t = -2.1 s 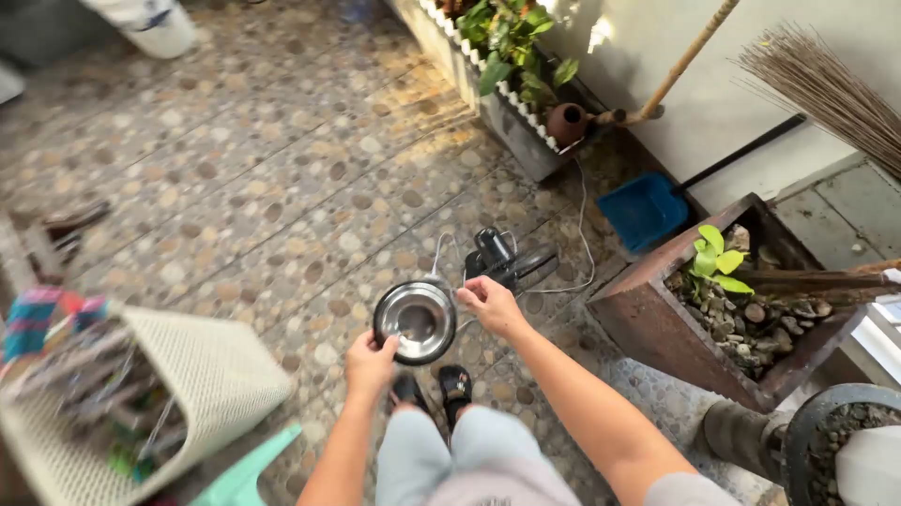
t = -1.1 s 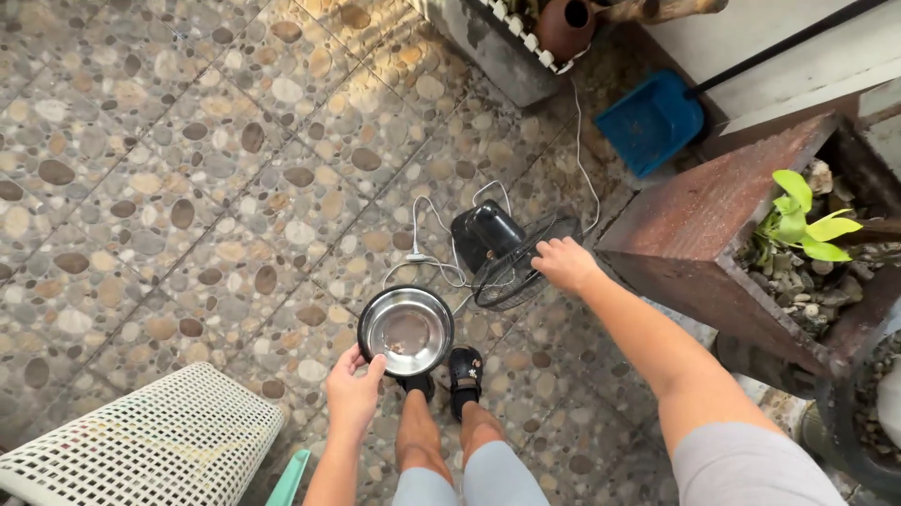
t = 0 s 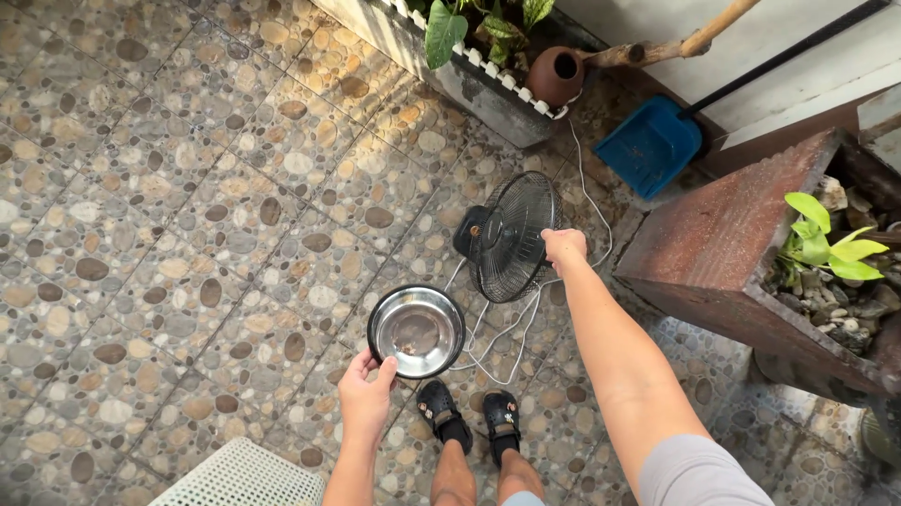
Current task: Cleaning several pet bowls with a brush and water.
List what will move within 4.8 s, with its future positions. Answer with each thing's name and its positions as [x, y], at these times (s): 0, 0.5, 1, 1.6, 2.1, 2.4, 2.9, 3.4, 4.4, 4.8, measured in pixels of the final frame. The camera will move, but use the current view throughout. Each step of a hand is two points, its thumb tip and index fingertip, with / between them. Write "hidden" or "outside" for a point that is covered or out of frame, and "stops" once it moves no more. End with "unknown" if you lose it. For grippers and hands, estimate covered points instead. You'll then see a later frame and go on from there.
steel pet bowl with black rim: [415, 332] [389, 285] [323, 227] [208, 112] outside outside [159, 26] [165, 27] hidden hidden
small black electric fan: [510, 236] [481, 176] [487, 153] hidden hidden hidden hidden hidden hidden hidden
left hand: [392, 359]/[382, 346] [361, 298]/[353, 291] [279, 234]/[272, 231] [162, 112]/[158, 121] outside outside outside outside outside outside
right hand: [543, 233]/[546, 243] [512, 169]/[517, 172] [428, 152]/[430, 155] [201, 51]/[212, 54] outside outside outside [144, 19]/outside outside outside

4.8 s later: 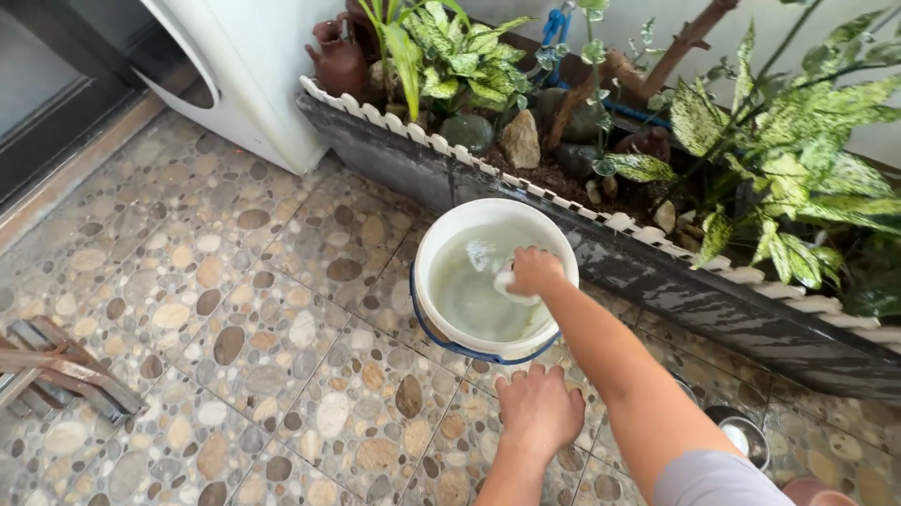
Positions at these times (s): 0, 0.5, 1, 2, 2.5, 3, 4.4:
small white plastic cup with label: [512, 285] [598, 271] outside outside outside outside outside
left hand: [575, 393]/[556, 379] [656, 450]/[631, 431] outside outside outside outside unknown
right hand: [517, 287]/[522, 255] [595, 258]/[568, 266] outside outside outside outside outside

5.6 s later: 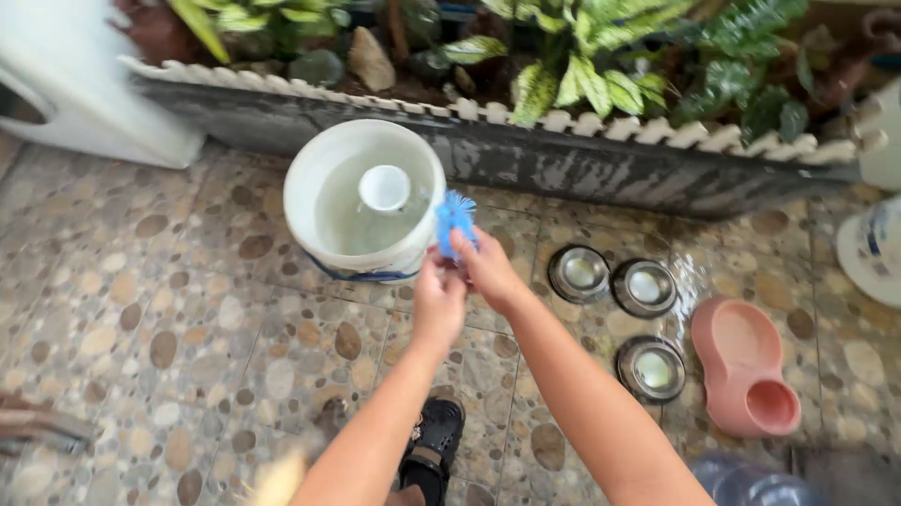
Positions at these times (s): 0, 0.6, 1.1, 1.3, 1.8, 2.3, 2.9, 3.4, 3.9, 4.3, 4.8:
steel pet bowl with black rim: [649, 370] [649, 370] [673, 379] [666, 380] [660, 379] [650, 377] [647, 370] [640, 378] [640, 383] [609, 400] [628, 383]
blue bristle brush: [455, 222] [692, 390] [688, 373] [691, 383] [673, 367] [680, 379] [696, 356] [676, 352] [678, 356] [660, 386] [673, 380]
left hand: [458, 267]/[454, 251] [617, 382]/[620, 359] [644, 384]/[655, 353] [644, 379]/[650, 350] [634, 376]/[641, 348] [623, 372]/[628, 346] [622, 368]/[625, 340] [617, 369]/[622, 348] [619, 368]/[631, 351] [585, 396]/[577, 376] [614, 363]/[625, 348]
right hand: [454, 234]/[446, 237] [685, 398]/[702, 395] [664, 395]/[671, 387] [679, 412]/[681, 405] [656, 391]/[659, 391] [669, 408]/[669, 406] [682, 380]/[686, 376] [674, 378]/[677, 372] [670, 378]/[667, 374] [643, 408]/[644, 405] [655, 406]/[660, 403]

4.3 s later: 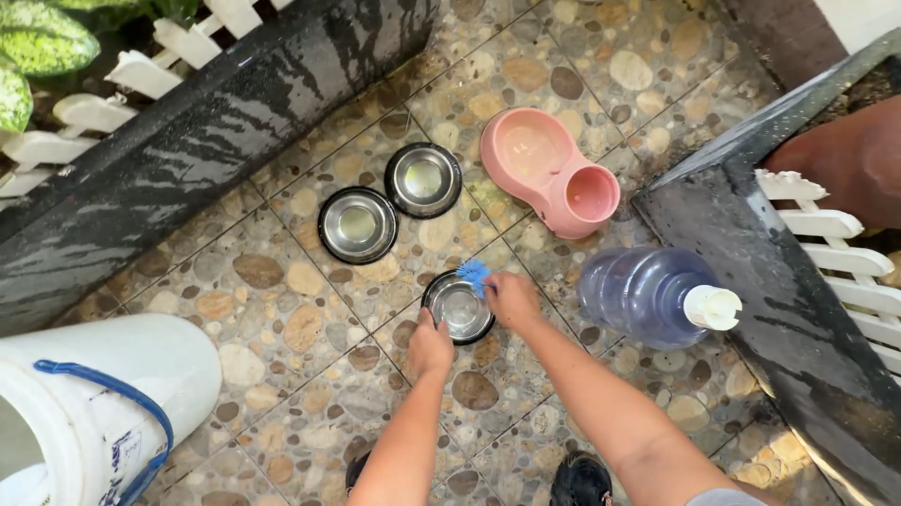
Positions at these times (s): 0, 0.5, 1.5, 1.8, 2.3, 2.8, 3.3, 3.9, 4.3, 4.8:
steel pet bowl with black rim: [459, 306] [457, 286] [473, 285] [473, 282] [471, 286] [444, 264] [417, 256] [417, 251] [415, 220] [434, 221]
blue bristle brush: [474, 275] [481, 257] [450, 259] [452, 252] [512, 256] [463, 234] [440, 241] [447, 239] [401, 272] [412, 213]
left hand: [442, 321]/[423, 308] [434, 276]/[431, 253] [455, 292]/[441, 284] [454, 282]/[444, 279] [450, 284]/[438, 276] [440, 265]/[437, 270] [399, 243]/[379, 222] [370, 226]/[380, 224] [351, 212]/[385, 212] [386, 212]/[401, 208]
right hand: [485, 286]/[485, 280] [491, 274]/[493, 265] [473, 268]/[469, 263] [471, 266]/[465, 259] [517, 262]/[522, 255] [468, 249]/[466, 252] [460, 254]/[468, 249] [466, 244]/[471, 245] [430, 284]/[431, 286] [437, 232]/[434, 228]

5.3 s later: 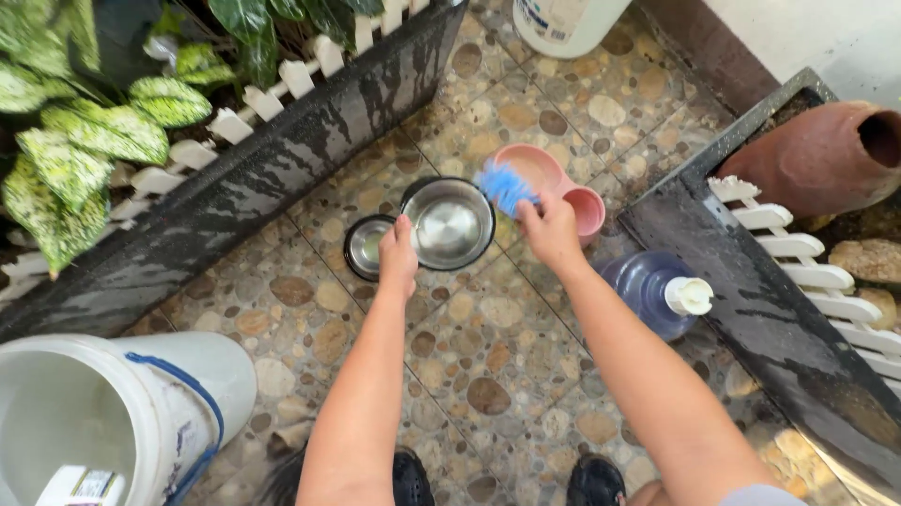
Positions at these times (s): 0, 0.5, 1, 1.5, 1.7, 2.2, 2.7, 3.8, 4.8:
steel pet bowl with black rim: [446, 224] [442, 235] [446, 241] [426, 194] [418, 189] [409, 193] [363, 241] [312, 410] [364, 242]
small white plastic cup with label: [85, 488] [85, 488] [85, 488] [85, 488] [85, 488] [85, 488] [85, 488] [144, 451] [394, 276]
blue bristle brush: [504, 188] [450, 194] [435, 207] [437, 253] [449, 246] [457, 227] [453, 255] [422, 271] [422, 271]
left hand: [403, 217]/[413, 219] [406, 206]/[455, 204] [449, 229]/[453, 225] [394, 183]/[414, 182] [374, 173]/[412, 170] [363, 197]/[383, 192] [311, 241]/[324, 248] [263, 392]/[270, 396] [357, 239]/[369, 238]
right hand: [512, 209]/[511, 206] [459, 210]/[464, 208] [464, 216]/[467, 207] [453, 252]/[454, 247] [469, 241]/[470, 233] [480, 232]/[475, 232] [461, 248]/[463, 238] [141, 453]/[149, 437] [409, 306]/[425, 276]

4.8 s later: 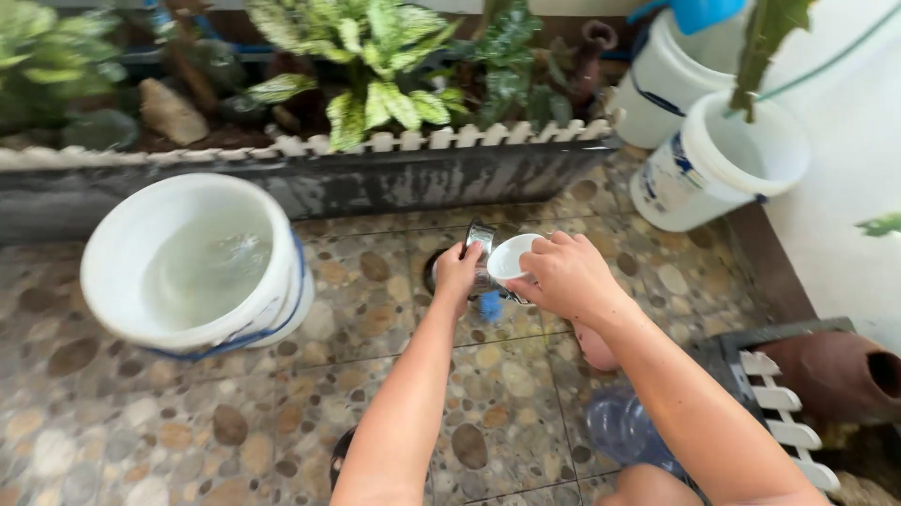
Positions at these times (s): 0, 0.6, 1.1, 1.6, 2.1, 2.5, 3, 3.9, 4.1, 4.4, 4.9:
steel pet bowl with black rim: [479, 249] [524, 267] [507, 263] [529, 254] [459, 276] [385, 258] [379, 257] [479, 224] [484, 234] [494, 238] [451, 239]
small white plastic cup with label: [512, 263] [550, 262] [559, 277] [469, 227] [362, 168] [282, 257] [237, 255] [508, 238] [518, 240] [510, 228] [505, 240]
left hand: [476, 243]/[482, 249] [510, 245]/[520, 253] [468, 248]/[479, 252] [510, 225]/[515, 236] [448, 264]/[457, 258] [393, 296]/[394, 286] [386, 284]/[381, 271] [480, 248]/[480, 248] [477, 236]/[478, 235] [463, 232]/[471, 241] [453, 242]/[435, 250]
right hand: [511, 287]/[532, 276] [552, 288]/[569, 271] [559, 290]/[574, 265] [559, 263]/[567, 233] [385, 210]/[386, 199] [265, 286]/[268, 286] [252, 278]/[263, 267] [505, 260]/[523, 248] [510, 261]/[533, 251] [501, 244]/[528, 234] [498, 252]/[521, 248]

